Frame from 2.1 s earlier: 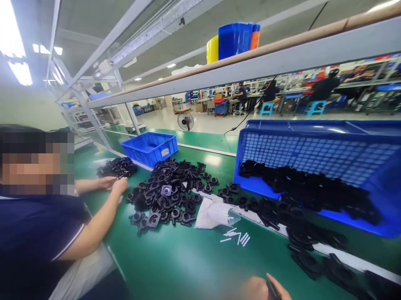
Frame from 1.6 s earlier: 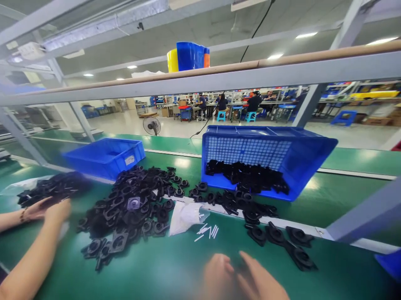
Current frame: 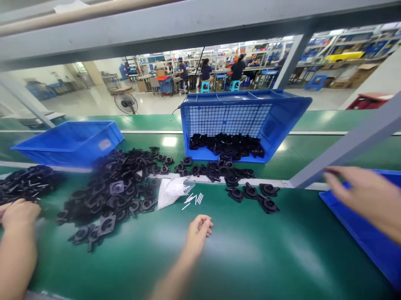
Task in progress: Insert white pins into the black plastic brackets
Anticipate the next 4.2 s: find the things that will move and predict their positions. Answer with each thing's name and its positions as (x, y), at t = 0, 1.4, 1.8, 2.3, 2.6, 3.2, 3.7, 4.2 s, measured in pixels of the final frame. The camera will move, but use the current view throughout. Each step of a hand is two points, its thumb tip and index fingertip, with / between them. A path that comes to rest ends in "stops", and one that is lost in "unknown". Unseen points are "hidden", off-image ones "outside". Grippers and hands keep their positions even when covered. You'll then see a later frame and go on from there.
black plastic bracket: hidden (209, 234) (206, 232) (203, 228) (202, 225) (202, 221) stops
white pin: hidden hidden hidden (213, 202) (217, 199) (213, 214) (208, 221) (208, 222)
left hand: (210, 218)/(211, 221) (204, 213)/(219, 221) (203, 213)/(216, 221) (199, 211)/(208, 217) (200, 212)/(206, 214) (199, 215)/(202, 209) (199, 215)/(202, 208) (200, 213)/(201, 206)

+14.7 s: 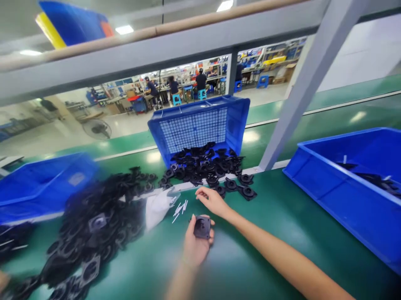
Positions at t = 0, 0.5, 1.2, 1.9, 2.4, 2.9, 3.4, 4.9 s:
white pin: hidden hidden (215, 213) (213, 223) (212, 222) (212, 223) (212, 222) (208, 223)
left hand: (196, 216)/(207, 218) (193, 218)/(209, 221) (192, 216)/(201, 212) (200, 221)/(206, 215) (202, 223)/(207, 215) (200, 221)/(204, 215) (200, 220)/(205, 214) (204, 224)/(196, 208)
right hand: (199, 198)/(195, 199) (187, 206)/(187, 207) (219, 214)/(218, 217) (217, 221)/(212, 222) (216, 222)/(213, 224) (216, 223)/(212, 220) (216, 222)/(211, 221) (216, 220)/(211, 216)

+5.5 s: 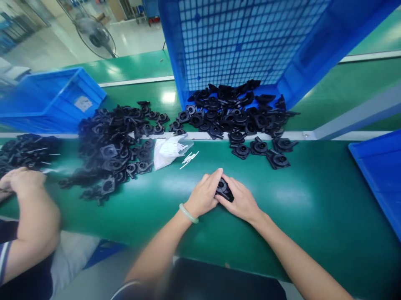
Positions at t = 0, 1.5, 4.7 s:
black plastic bracket: (224, 189) (238, 185) hidden
left hand: (217, 194)/(223, 170) (220, 186)/(219, 172) (229, 195)/(231, 189)
right hand: (217, 195)/(220, 174) (247, 177)/(238, 170) (347, 142)/(337, 133)

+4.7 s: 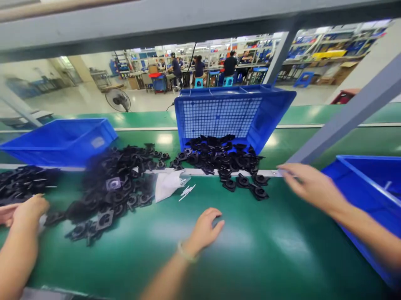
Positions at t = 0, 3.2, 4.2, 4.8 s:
small bunch of white pins: hidden (181, 179) (191, 185) (197, 185)
left hand: (224, 224)/(225, 218) (223, 224)/(224, 217) (222, 222)/(223, 215) (211, 211)/(212, 204)
right hand: (286, 176)/(281, 171) (180, 179)/(180, 180) (195, 188)/(192, 183) (214, 192)/(208, 185)

